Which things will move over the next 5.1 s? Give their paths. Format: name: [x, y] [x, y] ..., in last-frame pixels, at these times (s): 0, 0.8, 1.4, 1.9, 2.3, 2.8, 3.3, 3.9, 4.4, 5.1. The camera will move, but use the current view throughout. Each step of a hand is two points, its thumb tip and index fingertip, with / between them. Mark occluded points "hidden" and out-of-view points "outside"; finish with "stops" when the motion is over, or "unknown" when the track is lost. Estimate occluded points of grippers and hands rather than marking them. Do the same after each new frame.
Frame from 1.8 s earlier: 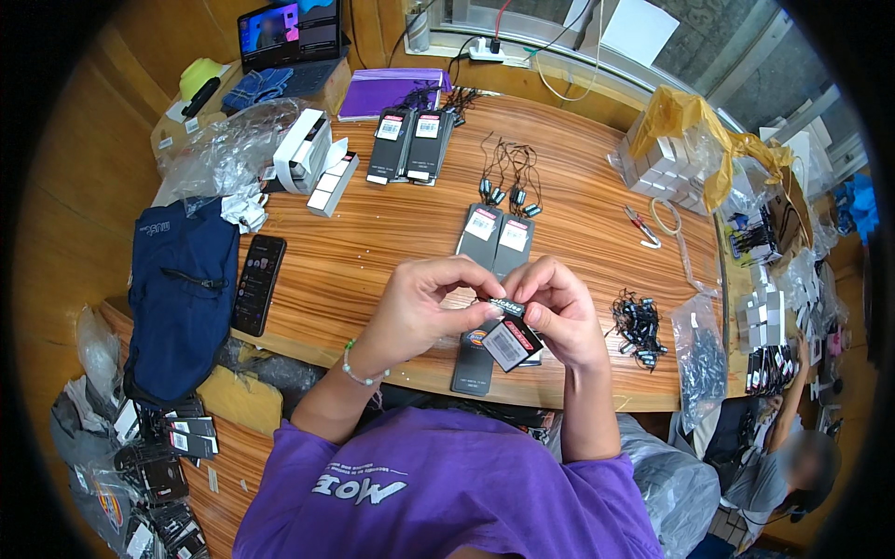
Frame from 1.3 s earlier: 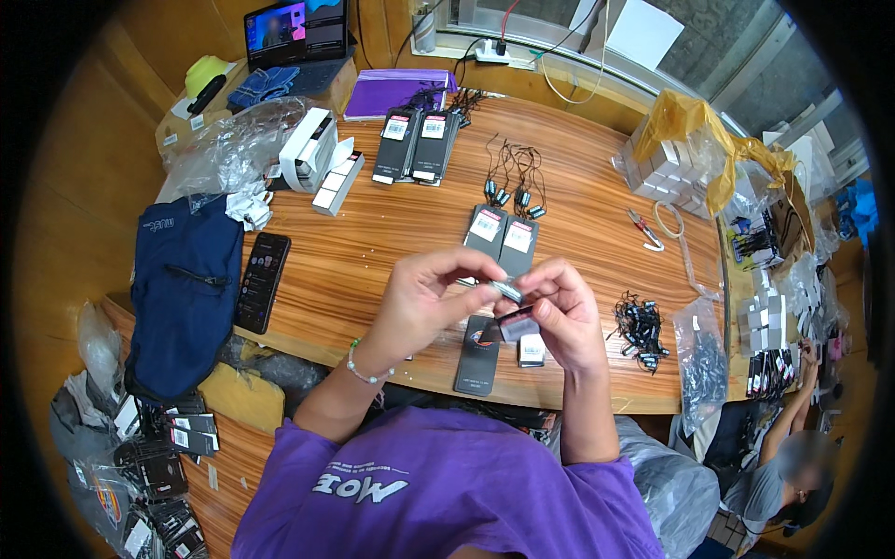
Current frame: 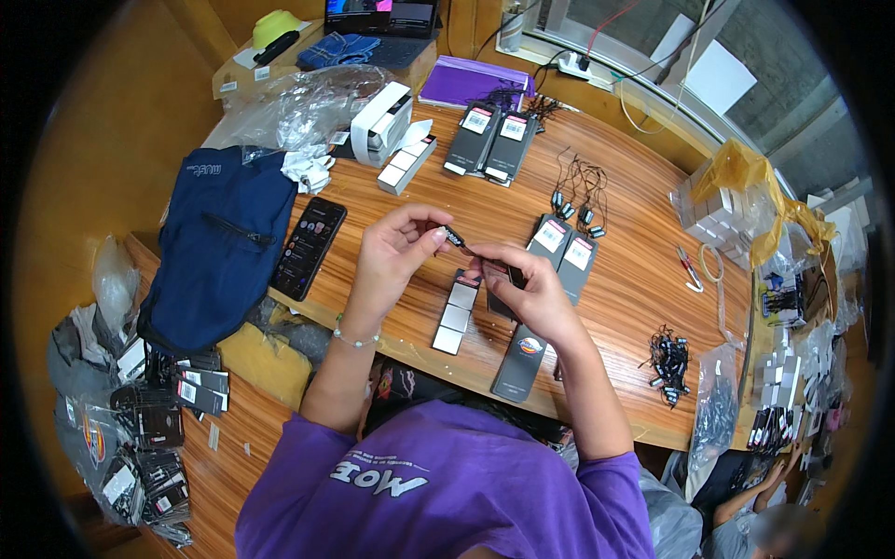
black hang tag set with barcode and cord: [501, 282] [479, 232] [485, 228] [488, 230] [487, 227] [486, 280] [545, 268] [546, 269] [530, 254] [543, 252]
left hand: [440, 235]/[446, 219] [413, 286]/[414, 277] [415, 284]/[417, 282] [417, 282]/[418, 283] [418, 283]/[419, 282] [485, 206]/[501, 196] [555, 263]/[547, 196] [557, 260]/[569, 235] [541, 242]/[546, 211] [524, 367]/[530, 322]
right hand: [488, 284]/[467, 249] [431, 265]/[419, 256] [436, 261]/[422, 248] [439, 262]/[421, 247] [434, 258]/[418, 243] [484, 251]/[463, 256] [601, 215]/[571, 208] [637, 166]/[627, 174] [598, 144]/[585, 147] [584, 353]/[591, 327]

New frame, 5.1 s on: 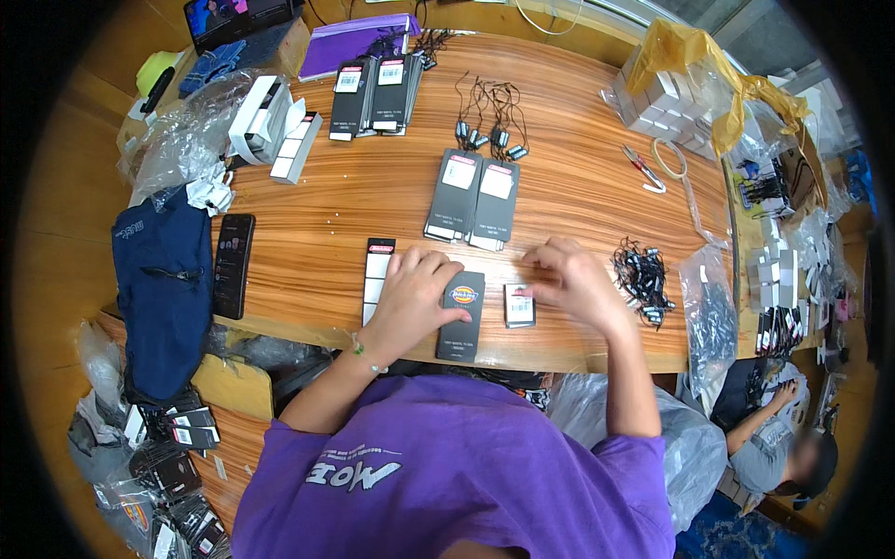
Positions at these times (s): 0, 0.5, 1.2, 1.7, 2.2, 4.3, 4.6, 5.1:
long black Dickies logo tag: [460, 314] [453, 321] [492, 321] [563, 305] [549, 305] [536, 251] [543, 251] [542, 265]
small barcode tag: [519, 305] [517, 314] [494, 299] [555, 305] [542, 307] [539, 250] [544, 252] [538, 265]
black cord with plastic seal: hidden hidden [635, 302] [622, 269] [577, 278] [539, 284] [539, 302] [550, 264]
left hand: [467, 321]/[459, 272] [454, 301]/[464, 279] [482, 292]/[487, 269] [543, 297]/[557, 295] [538, 301]/[550, 292] [522, 272]/[520, 264] [525, 276]/[525, 266] [526, 278]/[534, 263]
right hand: [531, 292]/[532, 261] [529, 307]/[534, 301] [633, 310]/[636, 304] [630, 275]/[625, 262] [653, 281]/[643, 263] [542, 258]/[561, 228] [545, 259]/[565, 230] [552, 273]/[548, 261]

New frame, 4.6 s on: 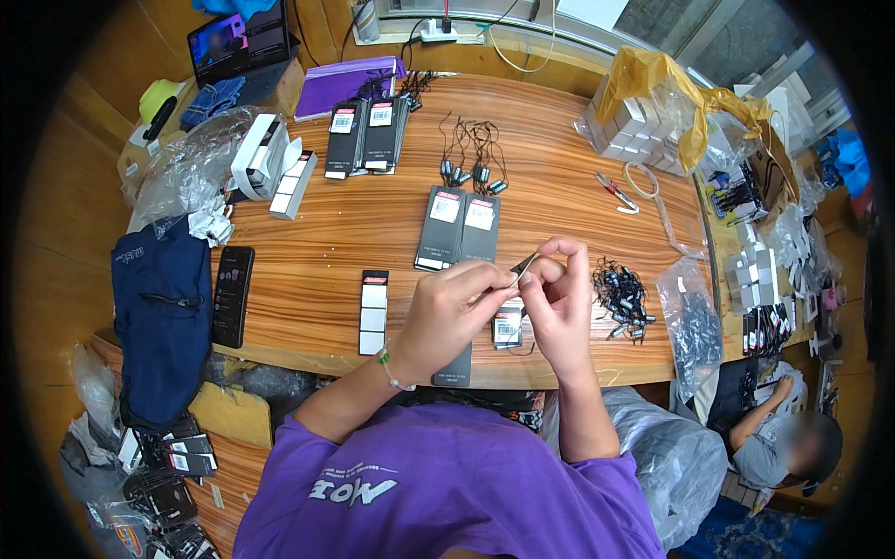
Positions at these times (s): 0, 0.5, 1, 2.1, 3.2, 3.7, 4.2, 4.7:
long black Dickies logo tag: [523, 267] [523, 278] [514, 290] [536, 295] [496, 275] [497, 289] [508, 295] [501, 326]
small barcode tag: [524, 268] [519, 279] [513, 292] [531, 295] [500, 275] hidden hidden hidden
black cord with plastic seal: [523, 314] [530, 277] [557, 265] [556, 284] [501, 254] [506, 277] [521, 284] [521, 294]
left hand: [508, 291]/[507, 282] [509, 292]/[515, 277] [505, 288]/[509, 278] [527, 299]/[531, 279] [489, 260]/[493, 239] [491, 277]/[498, 262] [506, 286]/[509, 273] [510, 295]/[515, 279]
right hand: [525, 275]/[541, 247] [532, 285]/[528, 275] [641, 216]/[627, 217] [621, 235]/[611, 223] [524, 270]/[544, 231] [522, 286]/[535, 244] [549, 287]/[533, 248] [542, 300]/[525, 251]

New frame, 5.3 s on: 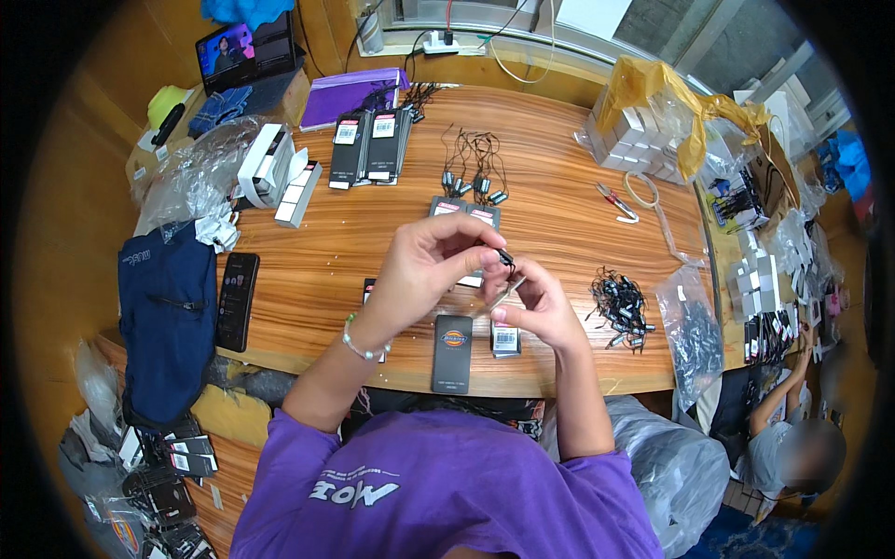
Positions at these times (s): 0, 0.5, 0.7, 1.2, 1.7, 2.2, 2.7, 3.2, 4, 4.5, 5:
long black Dickies logo tag: [503, 293] [532, 285] [540, 282] [557, 276] [525, 261] [488, 281] [438, 286] [421, 268] [478, 249] stops
small barcode tag: hidden hidden hidden hidden [525, 254] [496, 257] [446, 262] [426, 243] [480, 228] stops
black cord with plastic seal: [505, 259] [523, 258] [529, 258] [542, 257] [559, 199] [531, 201] [503, 204] [492, 197] stops
left hand: [493, 260]/[497, 242] [530, 285]/[529, 282] [533, 286]/[530, 283] [545, 262]/[546, 257] [526, 247]/[515, 201] [494, 258]/[491, 212] [445, 263]/[459, 236] [427, 245]/[436, 216] [472, 252]/[467, 215] [451, 364]/[452, 313] [447, 361]/[448, 312]
right hand: [496, 312]/[493, 271] [547, 274]/[544, 269] [547, 274]/[543, 268] [548, 281]/[544, 252] [565, 206]/[540, 206] [543, 185]/[530, 187] [530, 179]/[524, 185] [528, 182]/[530, 177] [489, 114]/[489, 112] [495, 119]/[498, 110] [509, 330]/[513, 311]

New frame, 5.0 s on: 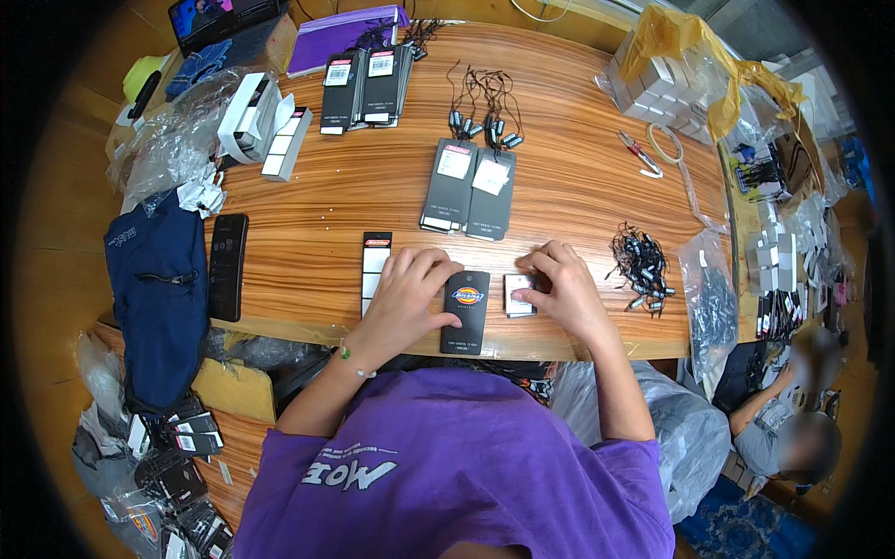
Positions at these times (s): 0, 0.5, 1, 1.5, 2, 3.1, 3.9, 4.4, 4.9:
long black Dickies logo tag: [464, 312] [469, 313] [478, 311] [493, 319] [554, 291] [512, 287] [513, 246] [517, 229] [517, 238]
small barcode tag: [519, 295] [513, 305] [481, 296] [501, 305] [556, 286] [524, 281] [521, 233] [523, 223] [527, 228]
black cord with plastic seal: hidden hidden [634, 306] [644, 298] [649, 261] [556, 239] [605, 234] [564, 247] [527, 274]
left hand: [457, 322]/[459, 268] [458, 295]/[461, 275] [461, 277]/[463, 261] [491, 298]/[490, 278] [549, 277]/[558, 262] [528, 270]/[536, 257] [515, 229]/[519, 210] [518, 219]/[513, 196] [523, 225]/[523, 209]
right hand: [525, 287]/[530, 266] [515, 295]/[518, 274] [637, 309]/[638, 301] [641, 302]/[647, 300] [653, 256]/[658, 252] [602, 237]/[604, 236] [655, 218]/[662, 209] [565, 243]/[573, 222] [546, 235]/[558, 208]

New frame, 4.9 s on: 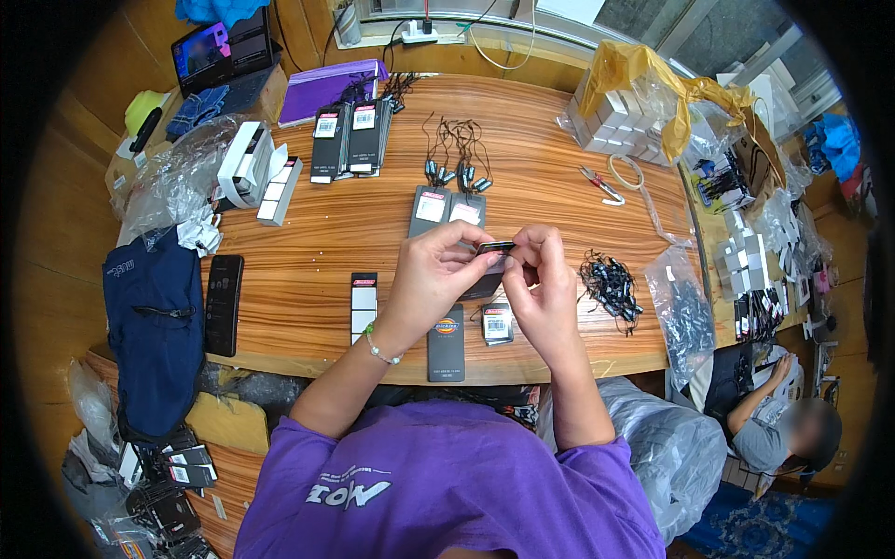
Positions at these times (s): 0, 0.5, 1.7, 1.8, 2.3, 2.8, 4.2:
long black Dickies logo tag: [487, 268] [489, 255] [504, 261] [510, 263] [499, 281] [496, 274] [485, 299]
small barcode tag: [494, 259] [493, 255] hidden hidden [500, 272] [499, 275] [484, 293]
black cord with plastic seal: [498, 299] [496, 286] [506, 263] [513, 260] [536, 252] [510, 257] [496, 254]
left hand: [491, 257]/[490, 243] [494, 263]/[493, 252] [494, 272]/[501, 262] [497, 275]/[505, 264] [509, 285]/[502, 260] [487, 260]/[488, 249] [477, 250]/[483, 237]
right hand: [512, 264]/[520, 239] [509, 259]/[520, 236] [514, 263]/[515, 263] [523, 253]/[520, 258] [615, 211]/[604, 207] [532, 254]/[544, 240] [497, 268]/[477, 275]

